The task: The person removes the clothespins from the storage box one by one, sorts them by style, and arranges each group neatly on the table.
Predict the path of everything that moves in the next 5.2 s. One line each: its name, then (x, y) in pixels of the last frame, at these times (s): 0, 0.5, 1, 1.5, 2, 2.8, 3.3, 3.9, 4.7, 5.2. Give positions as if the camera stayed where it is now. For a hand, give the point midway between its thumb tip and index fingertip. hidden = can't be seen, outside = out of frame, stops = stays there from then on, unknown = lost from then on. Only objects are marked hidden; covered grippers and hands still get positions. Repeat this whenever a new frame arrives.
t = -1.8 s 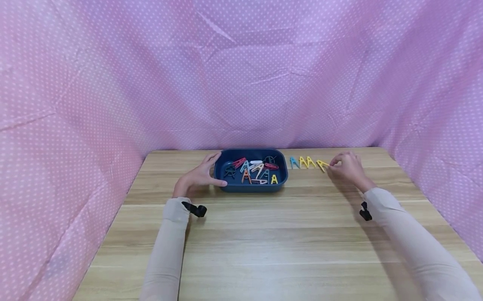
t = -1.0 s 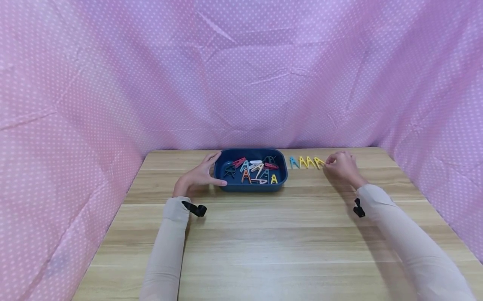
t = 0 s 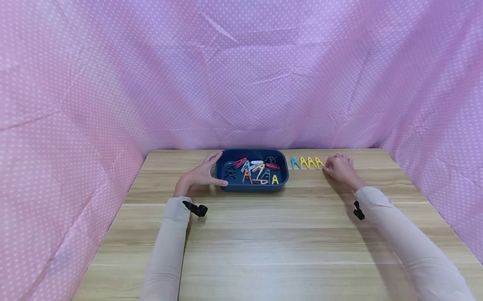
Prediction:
right hand: (326, 169) (325, 170) (323, 166) (310, 162) (289, 158) (269, 164) (266, 166) stops

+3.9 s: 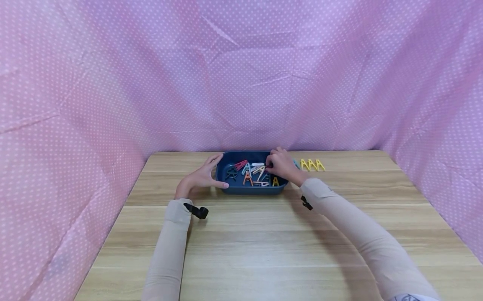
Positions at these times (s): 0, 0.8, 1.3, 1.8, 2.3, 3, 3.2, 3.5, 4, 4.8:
red clothespin: (269, 169) (271, 169) (269, 169) (274, 170) (278, 173) (283, 170) (284, 167) (291, 164) (306, 159) (329, 158)
right hand: (266, 168) (268, 169) (267, 170) (272, 171) (280, 171) (285, 167) (288, 165) (297, 161) (314, 157) (337, 156)

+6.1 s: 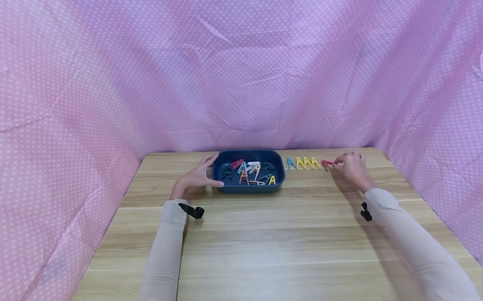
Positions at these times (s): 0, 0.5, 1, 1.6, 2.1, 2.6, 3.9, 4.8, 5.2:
right hand: (334, 165) (331, 166) (329, 167) (328, 165) (324, 158) (308, 153) (268, 170) (269, 176) (267, 180)

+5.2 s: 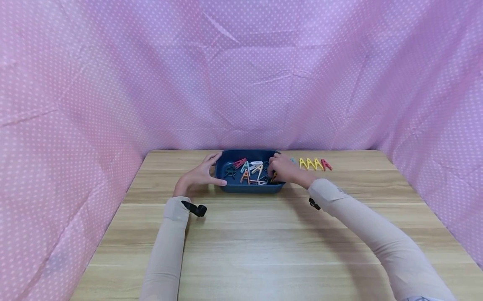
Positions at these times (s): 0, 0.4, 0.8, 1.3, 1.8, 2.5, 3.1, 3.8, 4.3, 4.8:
yellow clothespin: (273, 176) (270, 178) (268, 177) (270, 175) (276, 170) (302, 159) (328, 158) (339, 163) stops
right hand: (270, 180) (267, 182) (266, 178) (270, 173) (276, 167) (304, 158) (332, 157) (343, 162) (345, 165) (347, 169)

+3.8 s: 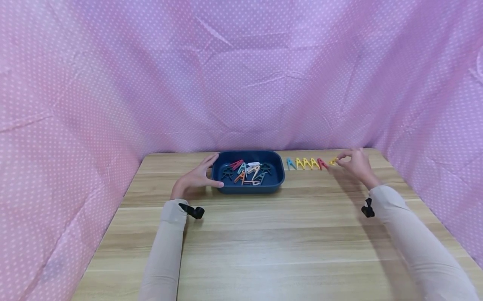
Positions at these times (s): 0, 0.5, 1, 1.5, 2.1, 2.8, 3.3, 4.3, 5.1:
right hand: (339, 160) (340, 163) (343, 167) (340, 167) (337, 168) (336, 167) (326, 159) (257, 155) (236, 163)

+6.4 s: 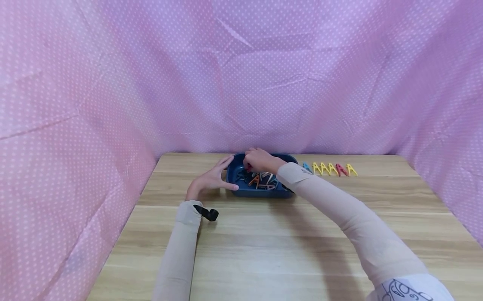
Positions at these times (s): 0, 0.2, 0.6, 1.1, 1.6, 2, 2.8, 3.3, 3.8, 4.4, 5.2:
red clothespin: (248, 168) (248, 167) (247, 169) (250, 169) (248, 170) (248, 169) (248, 168) (250, 166) (250, 163) (263, 159) (309, 152)
right hand: (246, 171) (245, 171) (245, 171) (249, 173) (246, 173) (246, 173) (246, 171) (248, 169) (250, 165) (265, 159) (313, 154)

